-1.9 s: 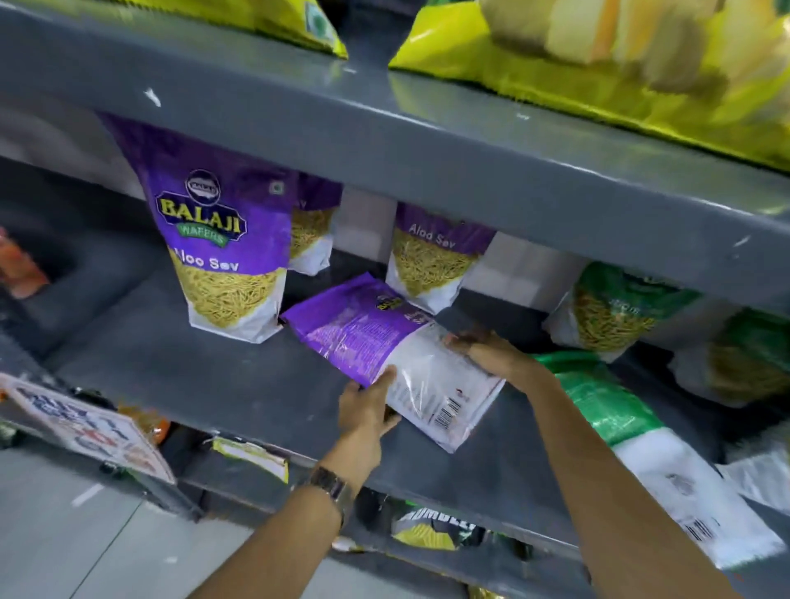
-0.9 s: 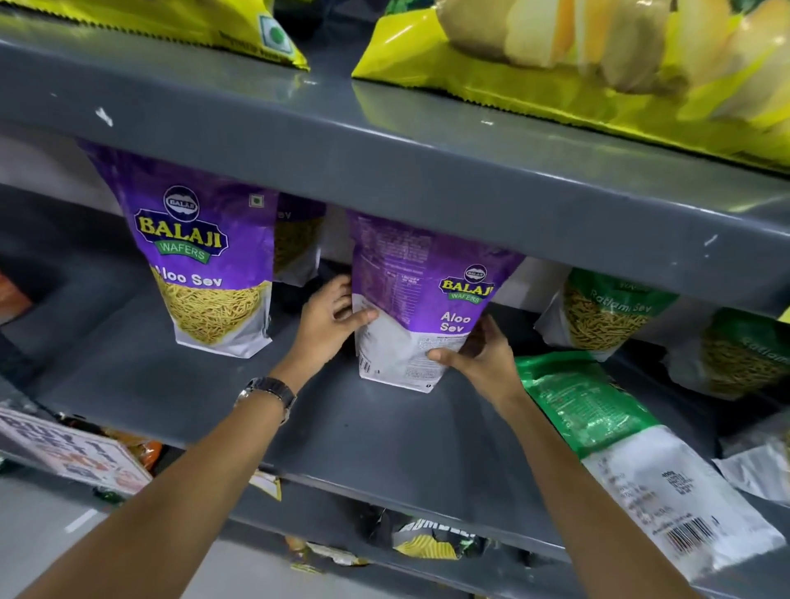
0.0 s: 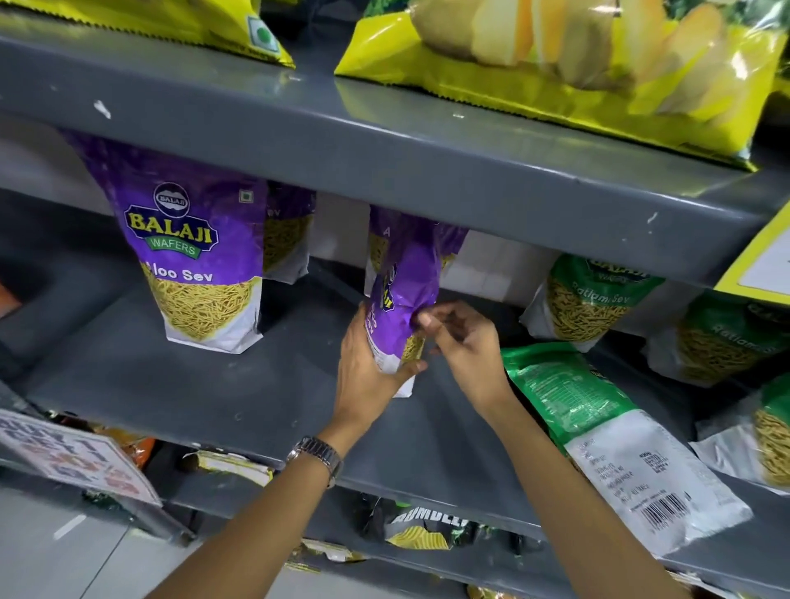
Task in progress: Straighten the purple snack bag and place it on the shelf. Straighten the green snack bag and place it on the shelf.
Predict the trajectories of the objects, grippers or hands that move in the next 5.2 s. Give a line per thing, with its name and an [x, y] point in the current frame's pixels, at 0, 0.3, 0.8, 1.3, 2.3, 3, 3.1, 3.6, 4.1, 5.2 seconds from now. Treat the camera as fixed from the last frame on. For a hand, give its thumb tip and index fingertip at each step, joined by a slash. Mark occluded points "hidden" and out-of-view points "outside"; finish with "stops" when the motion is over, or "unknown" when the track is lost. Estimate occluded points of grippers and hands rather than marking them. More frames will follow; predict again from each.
purple Balaji Aloo Sev bag: [400, 303] [401, 303] [395, 292] [399, 296] [391, 291] [374, 301] stops
green Balaji Ratlami Sev bag: [617, 442] [617, 442] [617, 442] [617, 442] [617, 442] [640, 452] [650, 456] [699, 391] [696, 376] [706, 393]
left hand: [430, 362]/[383, 304] [398, 369]/[369, 301] [344, 342]/[342, 307] [366, 350]/[358, 308] [367, 356]/[332, 300] [623, 452]/[587, 447] [628, 452]/[590, 445] [611, 406]/[592, 356] [600, 388]/[570, 343] [657, 438]/[595, 372]
right hand: [418, 316]/[422, 315] [407, 319]/[462, 272] [416, 343]/[444, 293] [406, 359]/[439, 328] [410, 365]/[441, 336] [657, 426]/[647, 425] [656, 433]/[652, 439] [668, 416]/[687, 389] [682, 397]/[711, 373] [668, 399]/[701, 385]

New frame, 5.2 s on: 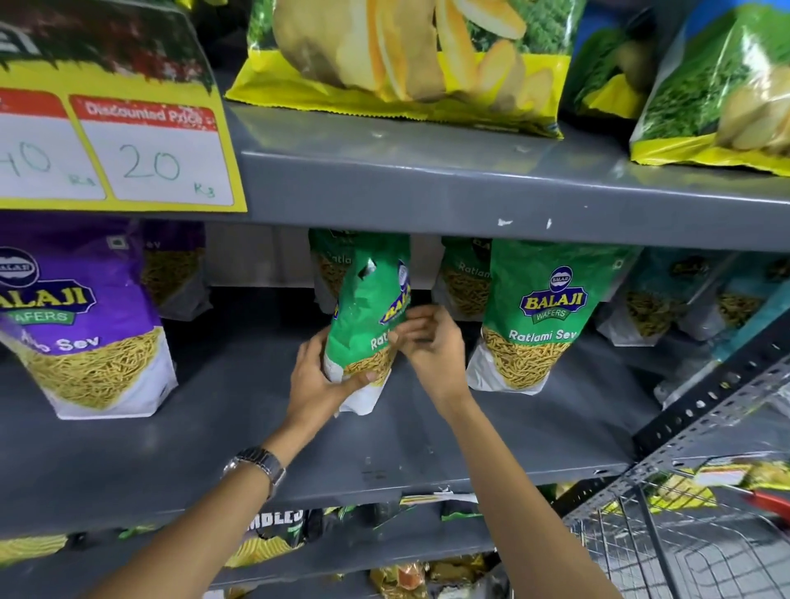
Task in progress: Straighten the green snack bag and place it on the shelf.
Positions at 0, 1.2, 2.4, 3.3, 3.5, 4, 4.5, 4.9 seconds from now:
green Balaji Ratlami Sev bag: [368, 324] [362, 314] [368, 305] [368, 305] [368, 305] [368, 305] [365, 307] [381, 336]
green Balaji Ratlami Sev bag: [543, 312] [543, 312] [533, 307] [564, 354] [570, 358] [594, 361] stops
left hand: [380, 377]/[341, 331] [340, 369]/[319, 328] [517, 365]/[492, 329] [548, 433]/[509, 403] [553, 438]/[511, 408] [391, 388]/[354, 362] [342, 350]/[325, 328] [347, 389]/[332, 352]
right hand: [388, 339]/[406, 318] [392, 352]/[405, 317] [533, 372]/[545, 339] [575, 435]/[581, 391] [576, 438]/[584, 394] [521, 405]/[532, 386] [381, 359]/[401, 322] [396, 394]/[419, 353]

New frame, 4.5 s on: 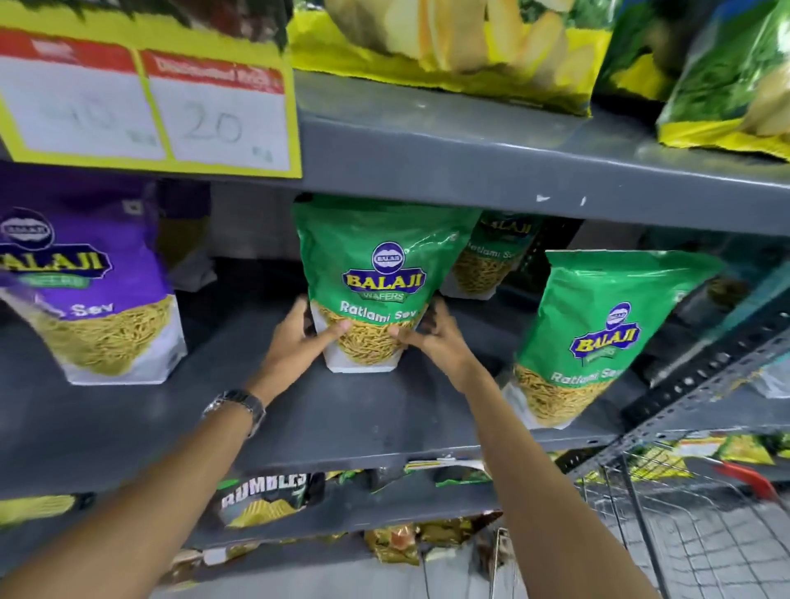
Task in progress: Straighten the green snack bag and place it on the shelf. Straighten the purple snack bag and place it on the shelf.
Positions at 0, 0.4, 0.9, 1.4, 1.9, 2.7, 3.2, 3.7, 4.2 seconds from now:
purple Balaji Aloo Sev bag: [84, 278] [84, 278] [84, 278] [84, 278] [84, 278] [116, 271] [75, 309] [39, 336] [39, 332]
green Balaji Ratlami Sev bag: [377, 282] [393, 310] [399, 336] [402, 343] [407, 358] stops
left hand: [352, 324]/[334, 302] [360, 360]/[343, 325] [362, 394]/[346, 353] [364, 405]/[347, 362] [287, 391]/[257, 341] [58, 333]/[60, 293] outside/[7, 332] outside outside
right hand: [391, 333]/[410, 297] [405, 366]/[427, 329] [410, 397]/[433, 353] [410, 406]/[434, 363] [400, 461]/[419, 437] [108, 333]/[147, 289] [92, 389]/[130, 339] [72, 419]/[123, 365] outside

